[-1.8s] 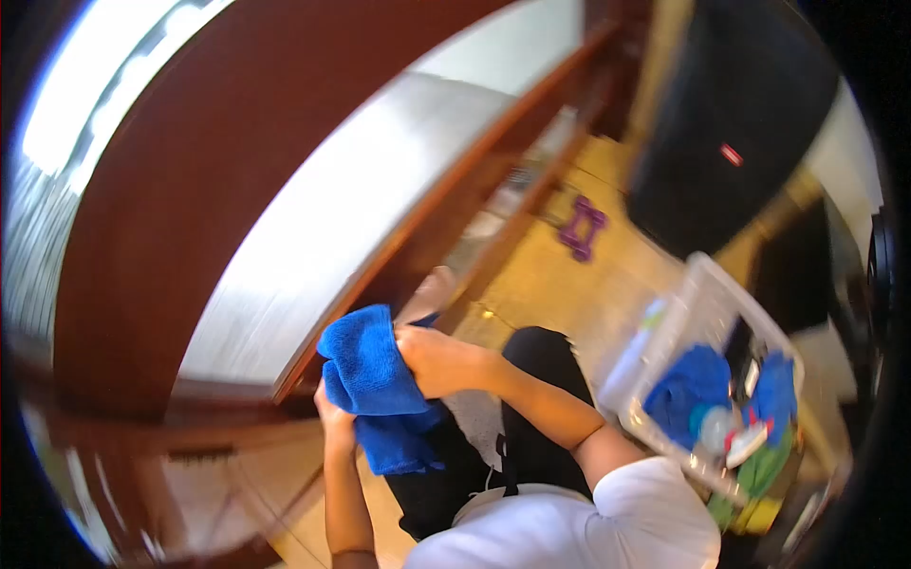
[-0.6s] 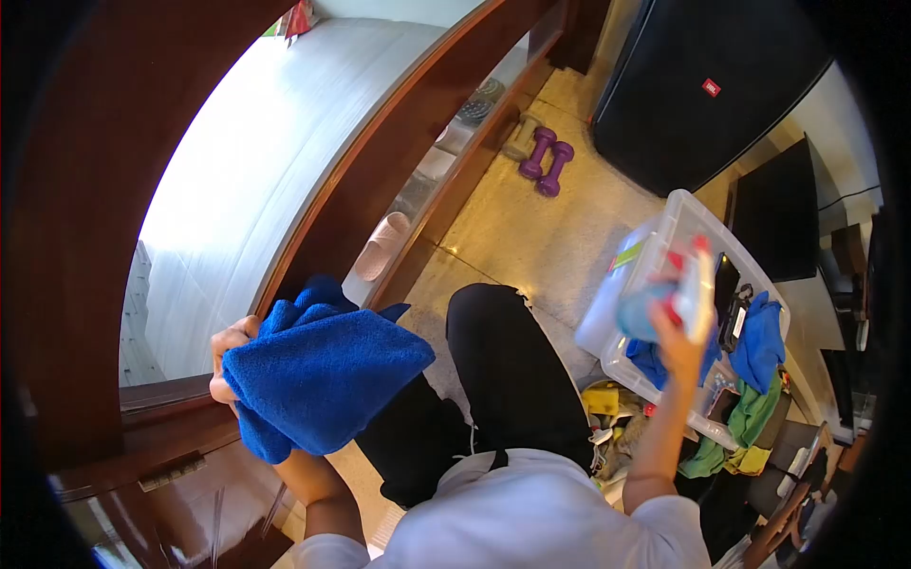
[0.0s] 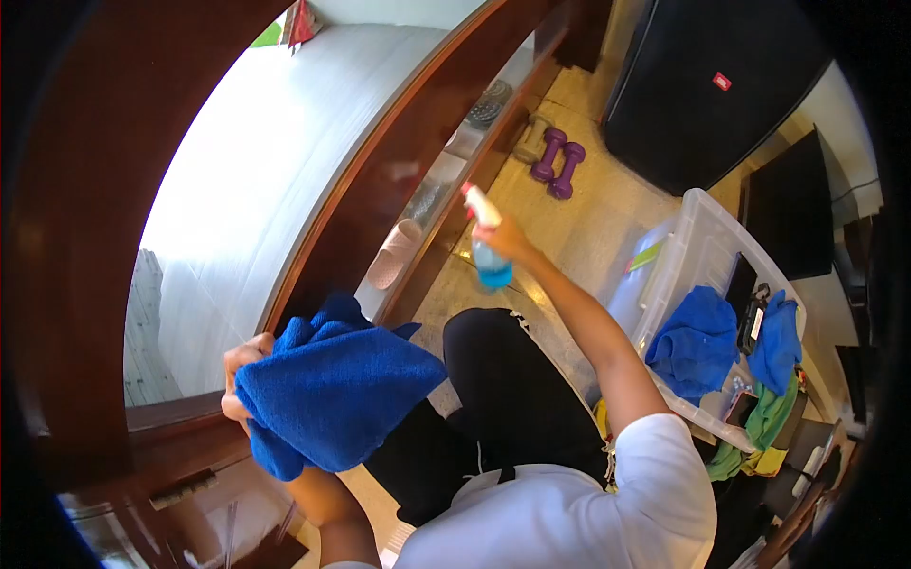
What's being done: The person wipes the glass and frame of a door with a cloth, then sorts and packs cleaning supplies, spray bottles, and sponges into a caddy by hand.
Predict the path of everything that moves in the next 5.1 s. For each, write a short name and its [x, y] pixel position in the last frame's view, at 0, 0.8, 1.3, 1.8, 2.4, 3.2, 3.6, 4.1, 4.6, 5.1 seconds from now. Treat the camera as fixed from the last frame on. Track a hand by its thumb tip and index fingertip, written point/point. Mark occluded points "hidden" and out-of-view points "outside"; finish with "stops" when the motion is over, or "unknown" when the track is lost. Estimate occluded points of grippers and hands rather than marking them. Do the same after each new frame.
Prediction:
spray bottle with blue liquid: [488, 245] [454, 282] [703, 279] [727, 355] stops
blue microfiber cloth: [339, 397] [336, 401] [363, 402] [368, 399] [442, 273] [418, 219] [345, 359] [360, 355] [365, 350] [368, 348]
blue microfiber cloth: [327, 319] [326, 323] [368, 328] [373, 320] [378, 405] [256, 407] [254, 400] [276, 405] stops
left hand: [265, 408]/[271, 384] [278, 395]/[270, 388] [326, 389]/[302, 359] [327, 400]/[315, 396] [367, 417]/[353, 355] [250, 425]/[213, 447] [245, 414]/[210, 433] [276, 424]/[235, 434] [275, 423]/[231, 432] [272, 416]/[233, 424]
right hand: [477, 227]/[478, 217] [440, 305]/[425, 288] [696, 280]/[716, 247] [732, 359]/[764, 339] [482, 234]/[470, 237] [435, 198]/[452, 178] [330, 392]/[320, 363] [328, 375]/[331, 337] [380, 339]/[368, 323] [368, 343]/[374, 321]

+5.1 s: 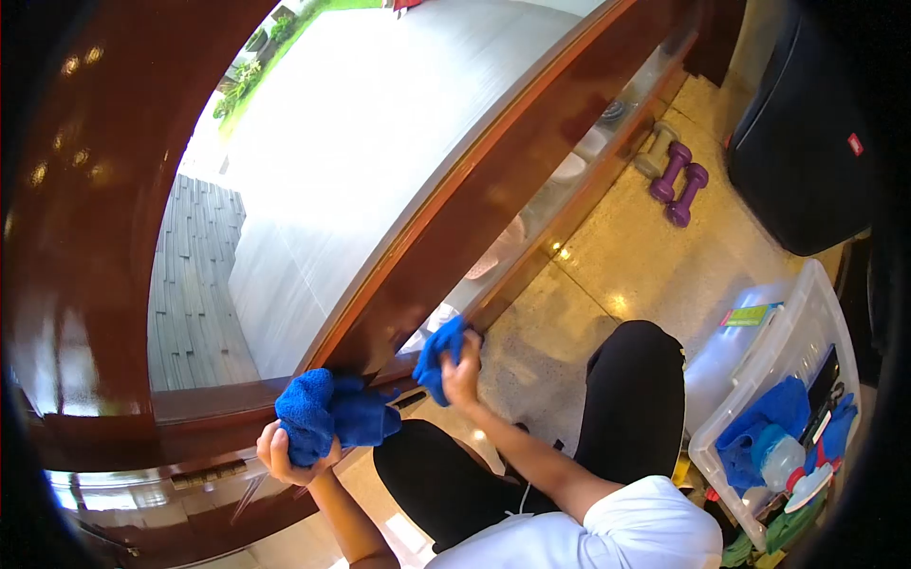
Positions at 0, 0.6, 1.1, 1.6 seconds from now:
blue microfiber cloth: [443, 356] [536, 251] [584, 207] [627, 157]
blue microfiber cloth: [330, 413] [335, 413] [344, 423] [538, 141]
left hand: [321, 428]/[276, 435] [327, 430]/[277, 431] [325, 424]/[275, 423] [494, 155]/[420, 147]
right hand: [444, 351]/[456, 329] [502, 252]/[527, 236] [593, 170]/[599, 161] [579, 147]/[598, 127]

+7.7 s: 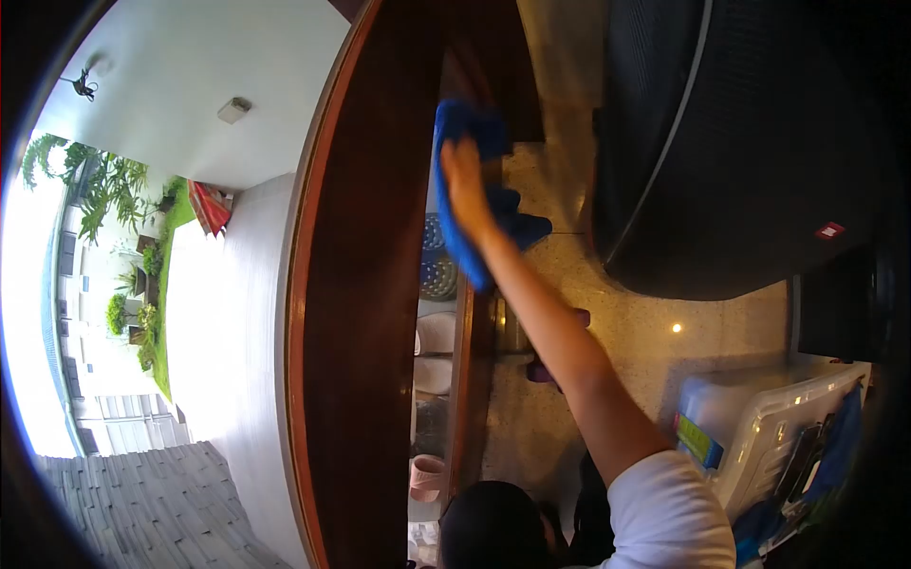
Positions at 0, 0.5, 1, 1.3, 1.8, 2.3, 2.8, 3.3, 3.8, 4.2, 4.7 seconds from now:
blue microfiber cloth: hidden hidden [485, 409] [482, 423] [462, 512] [478, 467] [482, 456] [459, 504] [452, 547] outside outside

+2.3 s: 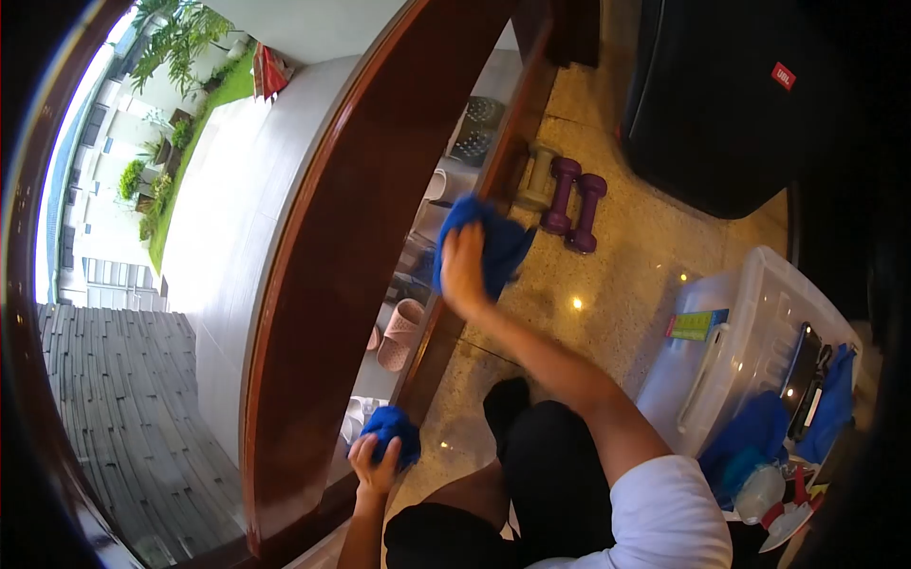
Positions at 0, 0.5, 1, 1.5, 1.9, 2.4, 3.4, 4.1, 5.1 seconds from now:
blue microfiber cloth: [484, 248] [489, 241] [457, 271] [422, 355] [411, 440] [378, 484] [399, 363] [397, 495] [441, 319]
blue microfiber cloth: [390, 437] [382, 450] [278, 538] [272, 527] [273, 535] [272, 531] [271, 528] [272, 529] [278, 531]
left hand: [393, 447]/[398, 441] [380, 474]/[373, 464] [275, 554]/[239, 557] [282, 538]/[225, 540] [279, 539]/[231, 541] [292, 543]/[231, 539] [288, 534]/[230, 536] [278, 532]/[226, 539] [283, 538]/[230, 541]
right hand: [446, 238]/[457, 222] [458, 231]/[466, 233] [426, 245]/[437, 218] [397, 348]/[404, 322] [380, 442]/[386, 432] [333, 476]/[349, 450] [390, 329]/[422, 304] [360, 504]/[346, 494] [440, 267]/[448, 248]

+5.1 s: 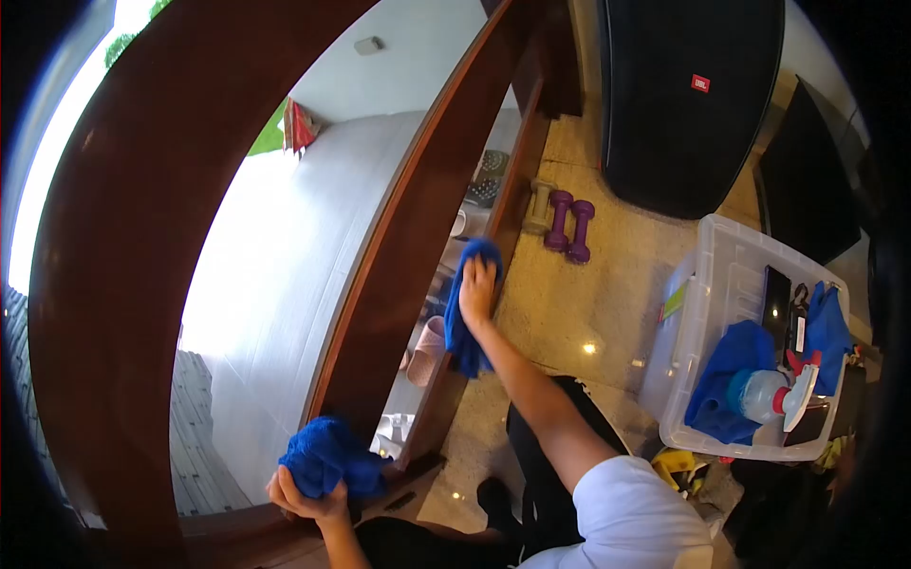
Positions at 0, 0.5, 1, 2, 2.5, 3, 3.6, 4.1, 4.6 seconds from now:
blue microfiber cloth: [471, 306] [501, 237] [451, 232] [491, 310] [460, 402] [427, 421] [422, 465] [441, 476] [509, 277]
blue microfiber cloth: [332, 459] [330, 461] [332, 459] [331, 463] [326, 460] [323, 457] [301, 471] [318, 476] [356, 463]
left hand: [334, 469]/[278, 469] [335, 471]/[278, 473] [339, 470]/[279, 470] [339, 474]/[282, 475] [335, 470]/[274, 472] [341, 466]/[278, 467] [295, 478]/[250, 501] [313, 487]/[265, 505] [363, 490]/[328, 465]
right hand: [470, 262]/[475, 252] [490, 221]/[487, 227] [407, 242]/[420, 211] [473, 280]/[474, 266] [436, 370]/[435, 353] [418, 411]/[419, 394] [400, 470]/[398, 455] [418, 484]/[410, 474] [482, 278]/[490, 267]

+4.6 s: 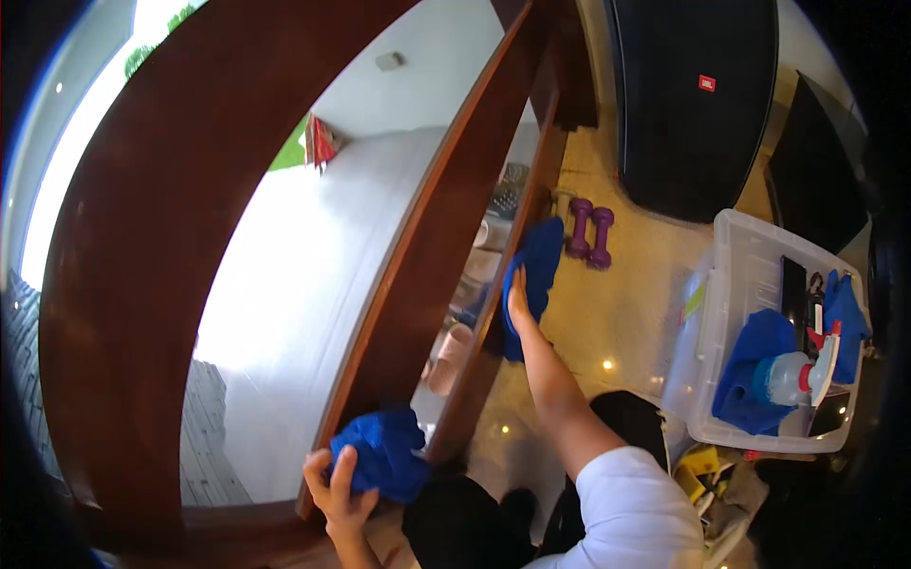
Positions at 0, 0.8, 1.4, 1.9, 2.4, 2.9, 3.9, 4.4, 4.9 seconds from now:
blue microfiber cloth: [380, 452] outside outside hidden hidden hidden hidden hidden hidden
left hand: [385, 483]/[350, 453] outside outside unknown

